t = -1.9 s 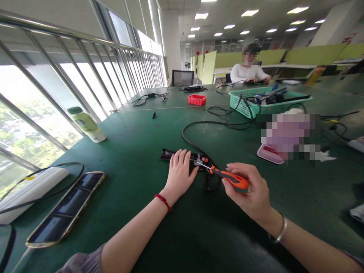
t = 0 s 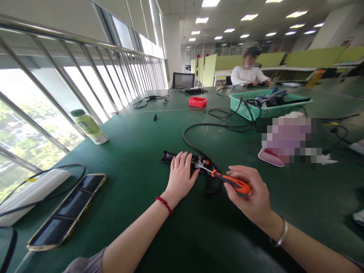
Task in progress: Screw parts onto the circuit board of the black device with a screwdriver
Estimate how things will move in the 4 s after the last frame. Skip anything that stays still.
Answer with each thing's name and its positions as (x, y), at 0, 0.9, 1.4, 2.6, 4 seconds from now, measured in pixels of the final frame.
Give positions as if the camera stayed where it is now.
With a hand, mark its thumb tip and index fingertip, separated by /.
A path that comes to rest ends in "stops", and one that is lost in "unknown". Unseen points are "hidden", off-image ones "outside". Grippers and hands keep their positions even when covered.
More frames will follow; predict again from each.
right hand: (228, 183)/(229, 173) (229, 183)/(232, 168) (230, 183)/(232, 171) (228, 184)/(228, 171) (227, 185)/(226, 182)

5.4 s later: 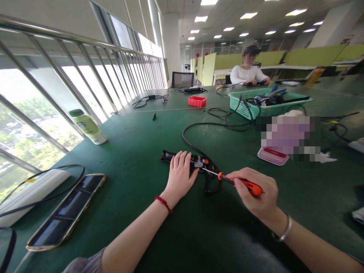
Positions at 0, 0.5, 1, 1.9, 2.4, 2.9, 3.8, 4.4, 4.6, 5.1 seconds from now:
orange and black screwdriver: (238, 182) (237, 181) (237, 181) (235, 172) (235, 174) (235, 175) (234, 176) (235, 181) (233, 175) (232, 176)
right hand: (236, 179)/(228, 181) (235, 177)/(228, 180) (236, 177)/(229, 180) (235, 178)/(238, 164) (234, 180)/(236, 168) (233, 178)/(235, 167) (232, 179)/(233, 168) (230, 180)/(232, 173) (232, 181)/(235, 165) (232, 182)/(233, 168)

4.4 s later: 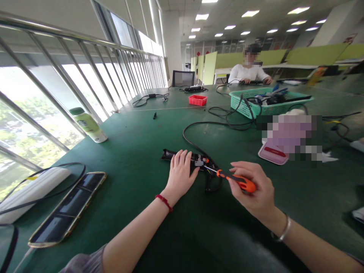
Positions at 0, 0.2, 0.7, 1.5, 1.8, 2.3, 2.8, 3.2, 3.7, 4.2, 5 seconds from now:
right hand: (231, 179)/(233, 172) (233, 180)/(236, 164) (232, 181)/(234, 167) (233, 179)/(232, 168) (234, 178)/(235, 164) (232, 178)/(231, 172) (231, 179)/(230, 171) (231, 179)/(231, 170) (231, 180)/(233, 167) (230, 181)/(228, 174) (229, 180)/(228, 173)

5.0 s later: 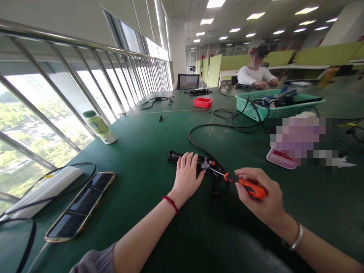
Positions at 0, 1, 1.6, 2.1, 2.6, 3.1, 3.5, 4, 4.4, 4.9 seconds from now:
orange and black screwdriver: (245, 184) (242, 179) (244, 185) (242, 181) (242, 177) (243, 179) (242, 193) (244, 196) (247, 196) (244, 193)
black corded device with circuit board: (199, 162) hidden hidden (199, 161) (199, 161) (199, 161) (199, 161) (199, 162) (159, 151) (127, 151)
right hand: (238, 183)/(237, 176) (240, 183)/(240, 171) (237, 183)/(236, 178) (238, 183)/(239, 173) (240, 183)/(242, 172) (239, 182)/(239, 174) (234, 192)/(230, 191) (237, 194)/(233, 196) (242, 192)/(237, 195) (237, 189)/(233, 193)

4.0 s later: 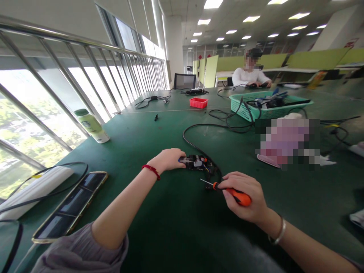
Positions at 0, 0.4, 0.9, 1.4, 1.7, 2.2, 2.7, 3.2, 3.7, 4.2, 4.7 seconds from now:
orange and black screwdriver: (231, 193) (234, 192) (232, 190) (229, 178) (228, 169) (222, 160) (222, 161) (222, 161) (212, 160) (211, 163) (211, 163)
black corded device with circuit board: (192, 162) (153, 151) (120, 150) (120, 148) (156, 148) (201, 161) (197, 161) (197, 162) (194, 158) stops
small black part: hidden hidden hidden hidden hidden (139, 153) (141, 154) (169, 177) (190, 181) (188, 165) (189, 165)
left hand: (186, 166)/(186, 160) (152, 155)/(143, 156) (119, 152)/(111, 152) (119, 150)/(114, 148) (153, 154)/(151, 147) (197, 164)/(197, 157) (136, 156)/(142, 151) (164, 176)/(169, 176) (191, 180)/(197, 180) (194, 161)/(198, 160) (194, 162)/(199, 161)
right hand: (225, 191)/(221, 192) (230, 189)/(224, 192) (226, 186)/(221, 190) (225, 181)/(219, 172) (222, 176)/(219, 167) (220, 167)/(218, 157) (218, 171)/(217, 159) (218, 170)/(217, 160) (206, 170)/(207, 162) stops

